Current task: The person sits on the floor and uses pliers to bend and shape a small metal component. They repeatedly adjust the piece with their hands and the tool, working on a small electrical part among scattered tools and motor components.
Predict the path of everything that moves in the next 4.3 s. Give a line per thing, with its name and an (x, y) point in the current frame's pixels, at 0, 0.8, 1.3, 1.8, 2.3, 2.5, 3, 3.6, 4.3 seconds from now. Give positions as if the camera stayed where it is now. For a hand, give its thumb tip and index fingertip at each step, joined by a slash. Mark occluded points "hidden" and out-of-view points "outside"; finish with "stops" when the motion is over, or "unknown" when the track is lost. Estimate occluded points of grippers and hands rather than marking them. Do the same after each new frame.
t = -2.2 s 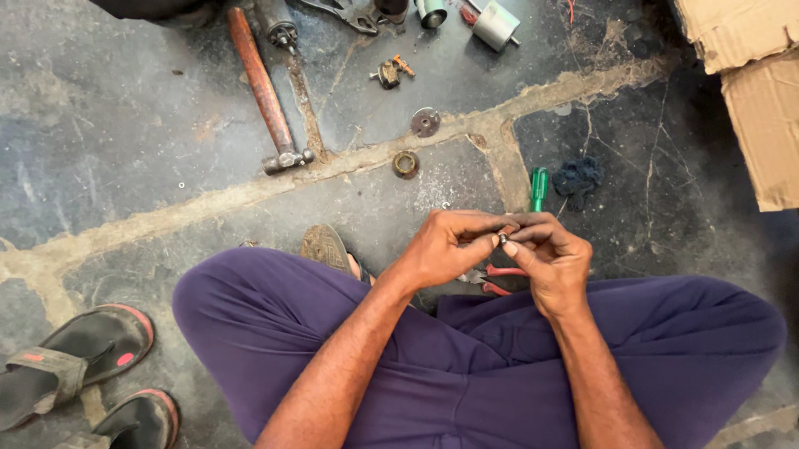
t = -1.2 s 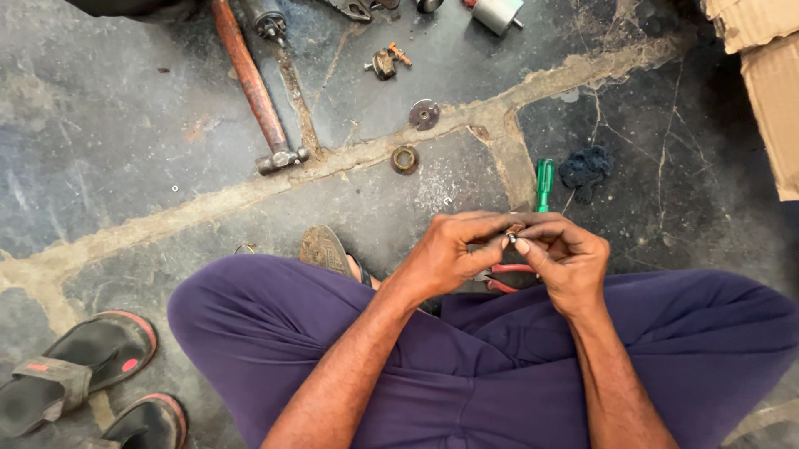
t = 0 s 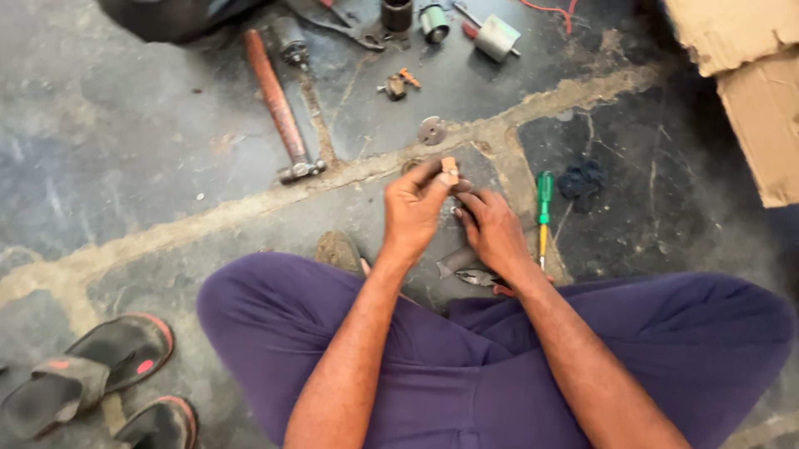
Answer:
small copper contact plate with metal pin: (449, 171) (478, 190) (491, 198) (488, 198) (477, 196) (482, 198) (484, 201) (488, 197) (467, 186)
left hand: (448, 175)/(453, 162) (473, 192)/(483, 180) (486, 206)/(489, 183) (482, 206)/(485, 183) (473, 201)/(485, 192) (475, 198)/(488, 190) (472, 198)/(489, 197) (473, 193)/(491, 201) (458, 193)/(464, 181)
right hand: (461, 213)/(459, 196) (503, 195)/(502, 186) (505, 197)/(502, 192) (505, 198)/(498, 188) (493, 205)/(488, 186) (497, 204)/(489, 187) (497, 202)/(490, 187) (503, 199)/(496, 183) (496, 218)/(499, 202)

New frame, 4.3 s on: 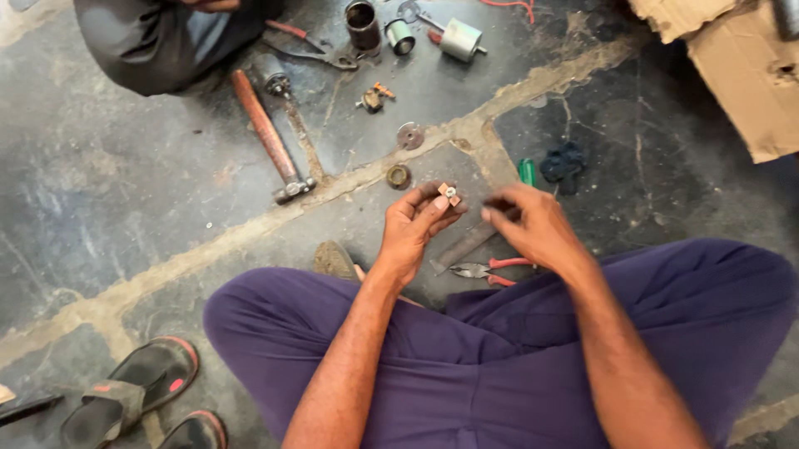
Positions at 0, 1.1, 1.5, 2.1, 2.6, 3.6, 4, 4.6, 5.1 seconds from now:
small copper contact plate with metal pin: (449, 193) (437, 190) (450, 196) (453, 200) (462, 208) (461, 211) (462, 212) (445, 198) (447, 184)
red-handled pliers: (484, 271) (499, 264) (520, 213) (507, 217) (505, 218) (504, 223) (502, 222) (502, 211) (519, 193)
left hand: (441, 200)/(447, 189) (433, 198)/(434, 184) (445, 205)/(447, 188) (451, 207)/(455, 194) (460, 215)/(464, 204) (459, 217)/(463, 206) (459, 218)/(463, 208) (436, 196)/(444, 183) (434, 188)/(451, 174)
right hand: (482, 219)/(484, 203) (502, 273)/(532, 271) (531, 214)/(519, 226) (525, 236)/(521, 205) (518, 232)/(515, 197) (513, 239)/(517, 219) (513, 239)/(516, 218) (512, 230)/(511, 213) (516, 215)/(520, 203)

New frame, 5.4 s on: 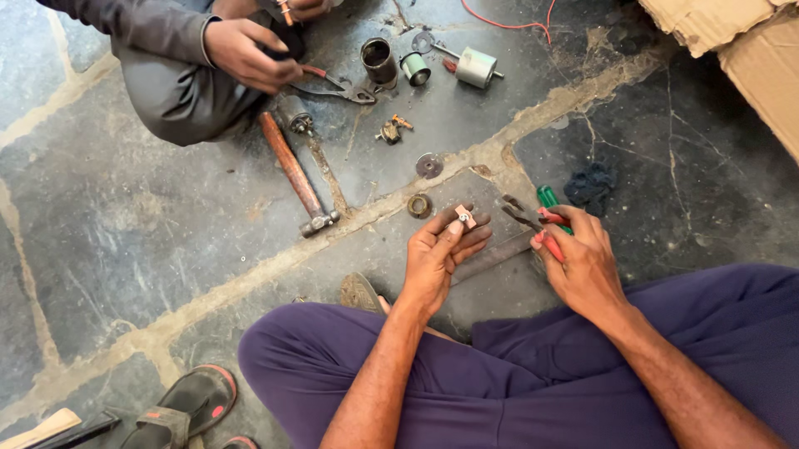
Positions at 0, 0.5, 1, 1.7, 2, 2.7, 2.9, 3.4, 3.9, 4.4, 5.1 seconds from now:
small copper contact plate with metal pin: (464, 217) (446, 210) (316, 439) outside outside outside (459, 425) (487, 272) (496, 245) (515, 241) (500, 233)
red-handled pliers: (537, 224) (513, 249) (502, 270) (506, 345) (496, 376) (476, 250) (491, 267) (499, 269) (509, 272) stops
left hand: (455, 224)/(469, 207) (440, 219)/(444, 208) outside/(297, 386) outside outside outside/(445, 401) (422, 438)/(489, 361) (481, 240)/(502, 225) (488, 239)/(496, 226) (500, 238)/(511, 232) (499, 242)/(496, 215)
right hand: (537, 246)/(541, 234) (517, 264)/(519, 243) (508, 285)/(519, 273) (511, 375)/(518, 343) (509, 408)/(499, 365) (483, 263)/(491, 251) (479, 277)/(479, 246) (503, 289)/(503, 263) (510, 244)/(507, 240) (522, 234)/(508, 223) (520, 237)/(504, 224)

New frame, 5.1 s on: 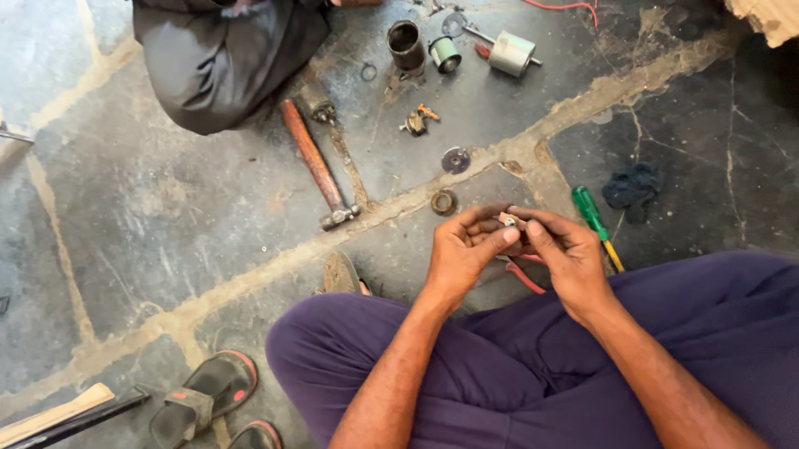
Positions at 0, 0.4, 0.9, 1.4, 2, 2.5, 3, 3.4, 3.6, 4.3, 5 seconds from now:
small copper contact plate with metal pin: (511, 222) (505, 215) (507, 217) (509, 218) (513, 218) (480, 207) (464, 206) (459, 195) (454, 200) (457, 197) (464, 206)
red-handled pliers: (517, 267) (517, 267) (517, 267) (517, 267) (517, 267) (495, 258) (490, 258) (511, 236) (499, 247) (487, 253) (499, 261)
left hand: (509, 232)/(508, 203) (502, 228)/(499, 214) (497, 227)/(493, 212) (502, 227)/(497, 212) (505, 229)/(507, 208) (470, 220)/(479, 209) (456, 215)/(465, 202) (447, 204)/(458, 177) (438, 198)/(456, 180) (447, 202)/(458, 175) (462, 215)/(470, 188)
right hand: (532, 227)/(516, 212) (518, 242)/(517, 213) (513, 239)/(518, 214) (522, 235)/(519, 212) (531, 226)/(529, 213) (493, 274)/(498, 229) (496, 268)/(497, 243) (509, 259)/(506, 242) (495, 265)/(492, 254) (486, 269)/(474, 255) (497, 276)/(488, 270)

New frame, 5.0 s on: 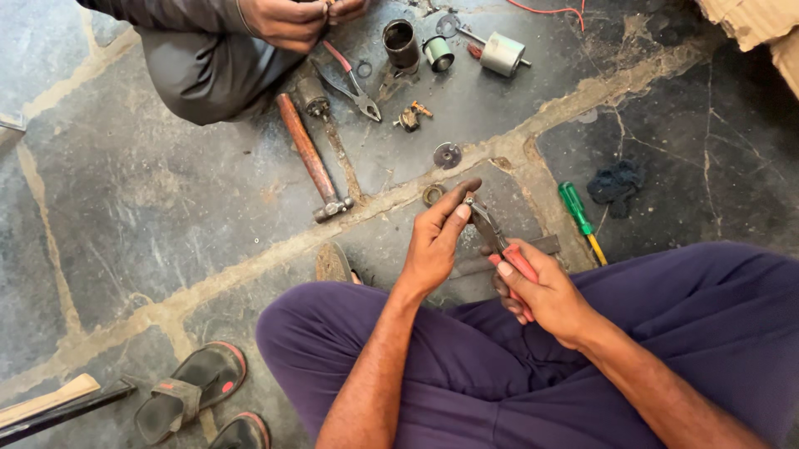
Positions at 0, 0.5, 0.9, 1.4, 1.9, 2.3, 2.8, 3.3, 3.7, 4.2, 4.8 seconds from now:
small copper contact plate with metal pin: (468, 200) (462, 195) (469, 193) (473, 196) (475, 196) (476, 205) (475, 208) (474, 200) (455, 194) (479, 210) (485, 211)
red-handled pliers: (502, 249) (496, 241) (501, 241) (498, 246) (509, 247) (508, 253) (511, 255) (508, 250) (523, 236) (540, 232) (535, 231)
left hand: (466, 208)/(474, 183) (455, 202)/(464, 171) (464, 202)/(462, 175) (470, 204)/(472, 183) (465, 202)/(475, 181) (468, 209)/(474, 194) (468, 211)/(476, 199) (470, 212)/(474, 189) (447, 198)/(455, 180) (464, 205)/(485, 195) (471, 207)/(490, 197)
right hand: (501, 267)/(491, 263) (498, 262)/(490, 245) (504, 256)/(489, 250) (503, 261)/(489, 261) (515, 258)/(488, 251) (506, 265)/(486, 266) (506, 268)/(491, 268) (506, 263)/(489, 260) (519, 252)/(507, 250) (549, 239)/(544, 193) (551, 242)/(538, 194)

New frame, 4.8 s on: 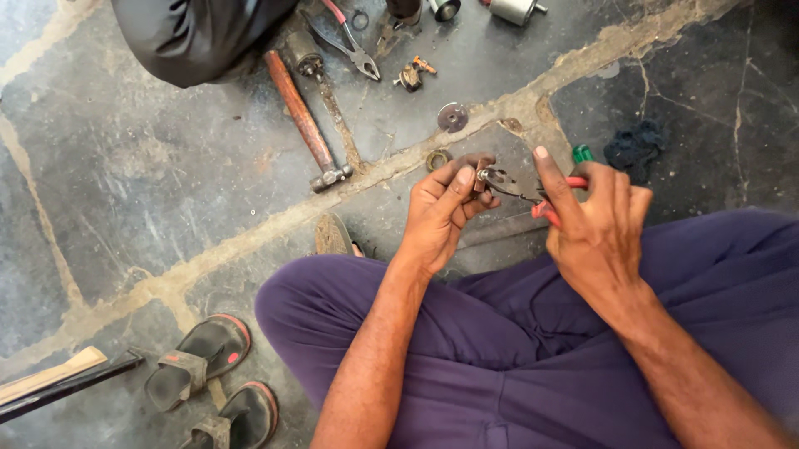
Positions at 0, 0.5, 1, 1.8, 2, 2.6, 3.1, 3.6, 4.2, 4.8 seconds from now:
small copper contact plate with metal pin: (481, 175) (486, 169) (454, 193) (453, 187) (453, 185) (466, 200) (434, 161) (446, 149) (463, 164) (483, 172)
red-handled pliers: (534, 196) (535, 196) (561, 191) (548, 192) (534, 172) (530, 164) stops
flat metal file: (506, 228) (506, 228) (506, 228) (506, 228) (506, 228) (502, 236) (489, 220) (502, 174) (499, 166) (503, 175)
left hand: (465, 171)/(487, 159) (477, 179)/(479, 166) (459, 190)/(456, 183) (457, 199)/(450, 191) (454, 187)/(449, 176) (439, 205)/(453, 184) (421, 162)/(437, 142) (425, 145)/(449, 130) (448, 162)/(457, 156) (473, 174)/(479, 165)
right hand: (551, 207)/(539, 155) (528, 216)/(533, 174) (539, 207)/(529, 207) (520, 205)/(529, 188) (520, 208)/(527, 180) (527, 257)/(512, 225) (495, 267)/(508, 229) (511, 223)/(504, 192) (505, 211)/(505, 181) (502, 207)/(519, 158)

